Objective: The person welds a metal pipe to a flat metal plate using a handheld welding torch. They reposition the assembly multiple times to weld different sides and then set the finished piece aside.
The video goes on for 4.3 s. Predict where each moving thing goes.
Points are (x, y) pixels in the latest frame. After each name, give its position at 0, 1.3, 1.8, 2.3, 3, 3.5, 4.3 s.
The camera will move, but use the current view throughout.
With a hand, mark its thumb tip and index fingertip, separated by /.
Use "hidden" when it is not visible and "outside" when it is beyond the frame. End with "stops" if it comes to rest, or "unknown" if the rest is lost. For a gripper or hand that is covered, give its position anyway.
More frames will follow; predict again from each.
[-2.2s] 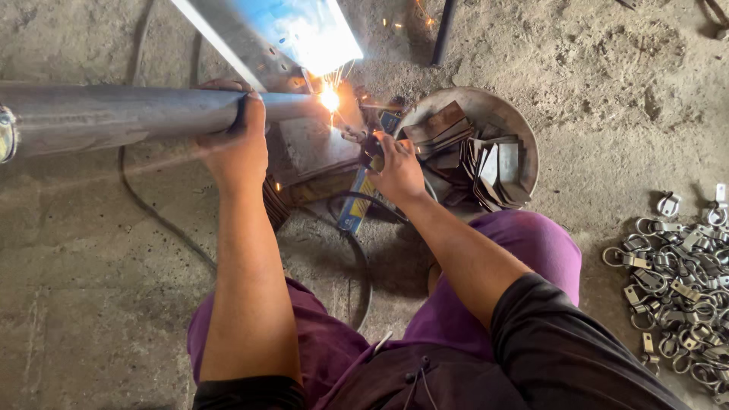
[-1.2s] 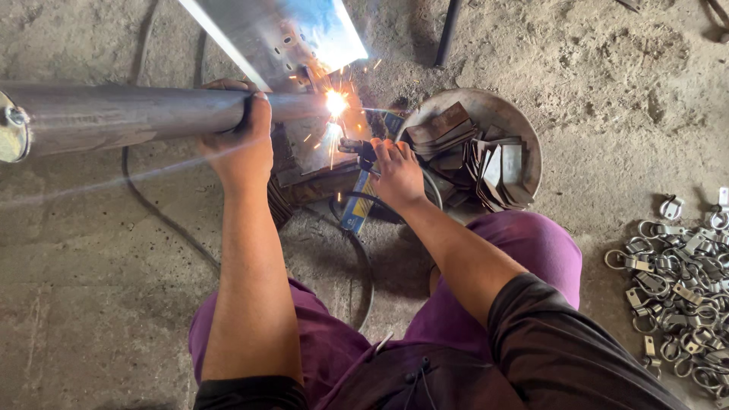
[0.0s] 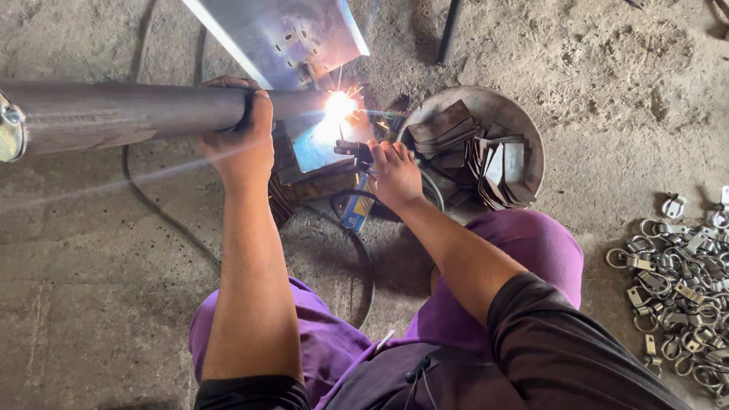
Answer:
dark metal pipe with steel plate: (262, 106) (263, 118) (287, 139) (318, 138) (338, 160) stops
black welding electrode holder: (362, 151) (382, 102) (365, 131) (383, 109) (374, 111) (372, 112) (379, 112)
left hand: (259, 98)/(241, 90) (277, 111)/(258, 100) (303, 149)/(276, 133) (336, 210)/(328, 186) (359, 235)/(370, 215) (363, 229)/(373, 214) (364, 234)/(375, 215)
right hand: (372, 176)/(371, 142) (370, 122)/(385, 95) (358, 160)/(380, 128) (381, 141)/(387, 97) (377, 154)/(382, 100) (372, 154)/(381, 103) (374, 150)/(388, 103)

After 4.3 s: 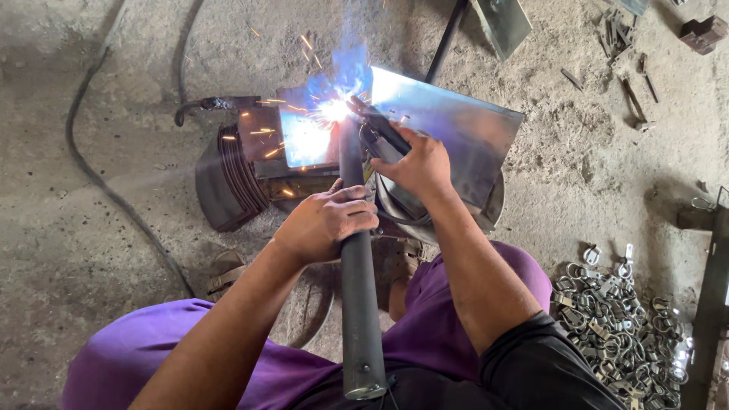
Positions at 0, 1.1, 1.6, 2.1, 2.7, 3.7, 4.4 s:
dark metal pipe with steel plate: (352, 166) (350, 166) (350, 168) (349, 167) (348, 169) (346, 178) (345, 180)
black welding electrode holder: (385, 130) (392, 130) (394, 131) (394, 132) (394, 131) (398, 142) (397, 145)
left hand: (357, 242)/(373, 224) (356, 237)/(366, 220) (356, 236)/(367, 217) (356, 229)/(367, 215) (355, 236)/(364, 222) (346, 270)/(355, 260) (345, 273)/(353, 261)
right hand: (373, 163)/(393, 124) (378, 163)/(401, 123) (380, 159)/(402, 121) (383, 158)/(404, 124) (381, 159)/(404, 122) (389, 174)/(409, 137) (386, 177)/(405, 142)

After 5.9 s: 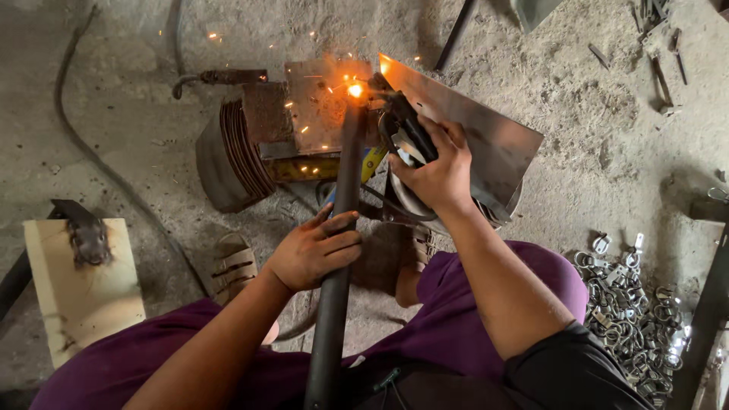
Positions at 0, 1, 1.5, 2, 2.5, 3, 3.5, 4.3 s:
left hand: (342, 263)/(356, 251) (348, 262)/(357, 251) (359, 250)/(359, 237) (361, 250)/(361, 235) (361, 248)/(357, 233) (359, 238)/(354, 224) stops

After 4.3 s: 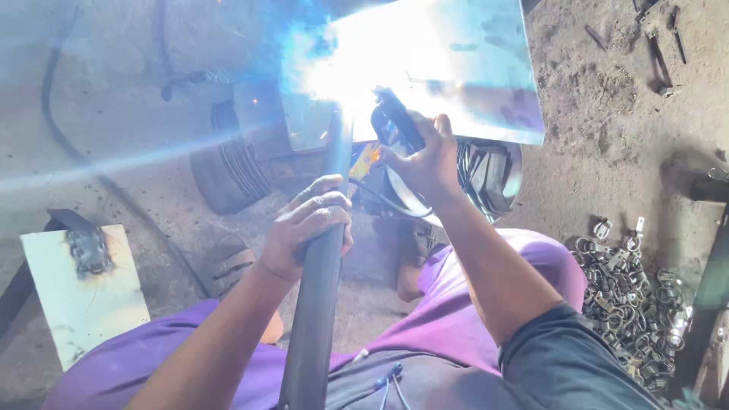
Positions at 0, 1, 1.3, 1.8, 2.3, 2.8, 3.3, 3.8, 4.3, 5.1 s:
dark metal pipe with steel plate: (337, 154) (343, 155) (344, 157) (344, 157) (345, 160) (345, 161) (343, 161) (343, 160) (322, 128) (233, 66)
black welding electrode holder: (396, 118) (403, 115) (403, 116) (405, 117) (409, 118) (405, 121) (403, 121) (401, 122) (428, 81) (449, 114)
left hand: (351, 234)/(345, 218) (355, 246)/(353, 232) (358, 243)/(355, 232) (354, 241)/(353, 233) (351, 243)/(354, 232) (354, 248)/(353, 236) (351, 242)/(352, 235) (353, 246)/(353, 233) (356, 197)/(350, 182) (195, 72)/(163, 39)
right hand: (385, 155)/(407, 113) (388, 150)/(410, 106) (388, 150)/(413, 107) (388, 150)/(412, 105) (393, 147)/(410, 105) (390, 153)/(412, 110) (388, 155)/(411, 113) (386, 155)/(410, 113) (418, 118)/(442, 83) (453, 133)/(447, 116)

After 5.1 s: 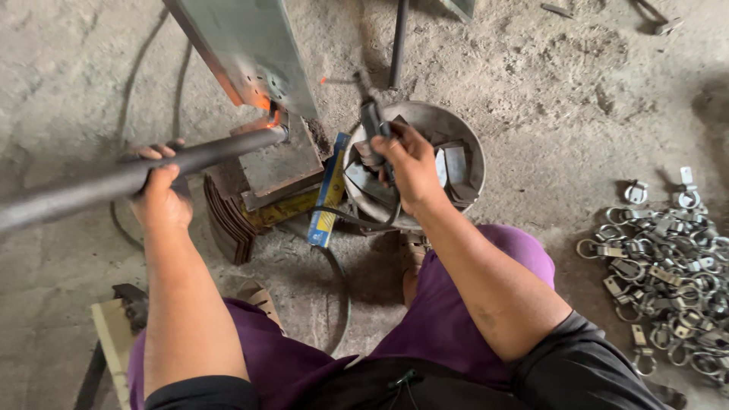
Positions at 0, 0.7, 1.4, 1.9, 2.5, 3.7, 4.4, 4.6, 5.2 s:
dark metal pipe with steel plate: (205, 155) (220, 159) (327, 10) (497, 60) stops
black welding electrode holder: (375, 125) (349, 152) (478, 132) (451, 131) (399, 148) (438, 155) (442, 161) (429, 167) (427, 193)
dark metal pipe with steel plate: (112, 342) (112, 342) (112, 342) (112, 342) (112, 342) (59, 406) (68, 382) (100, 373) (111, 358)
left hand: (173, 169)/(144, 156) (171, 188)/(147, 178) (315, 40)/(293, 13) (258, 186)/(254, 158) (163, 379)/(161, 384) outside (203, 321)/(187, 328) (214, 313)/(203, 322) (166, 260)/(147, 255)
right hand: (378, 140)/(381, 127) (336, 184)/(357, 141) (436, 173)/(495, 108) (439, 148)/(452, 111) (390, 125)/(393, 130) (425, 142)/(435, 140) (427, 156)/(440, 149) (417, 163)/(427, 154) (425, 174)/(423, 177)

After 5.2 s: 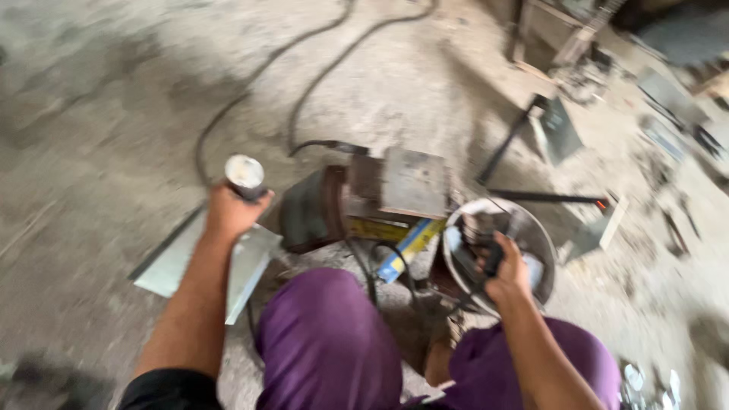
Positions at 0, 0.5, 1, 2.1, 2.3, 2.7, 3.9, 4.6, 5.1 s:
black welding electrode holder: (493, 253) (497, 212) (480, 211) (450, 202) (446, 203) stops
dark metal pipe with steel plate: (228, 239) (396, 101) (443, 157) (475, 172) (467, 171) (465, 173) (433, 169) (431, 168) (437, 167)
left hand: (272, 193)/(258, 181) (406, 109)/(396, 87) (446, 158)/(435, 145) (459, 203)/(455, 169) (454, 205)/(441, 179) (448, 209)/(437, 182) (404, 230)/(390, 188) (395, 233)/(381, 192) (404, 230)/(392, 190)
right hand: (501, 236)/(494, 239) (486, 214)/(489, 215) (469, 212)/(480, 213) (432, 205)/(450, 201) (426, 207)/(450, 202) (421, 209)/(448, 204) (427, 204)/(446, 197) (426, 206)/(440, 199) (428, 206)/(440, 199)

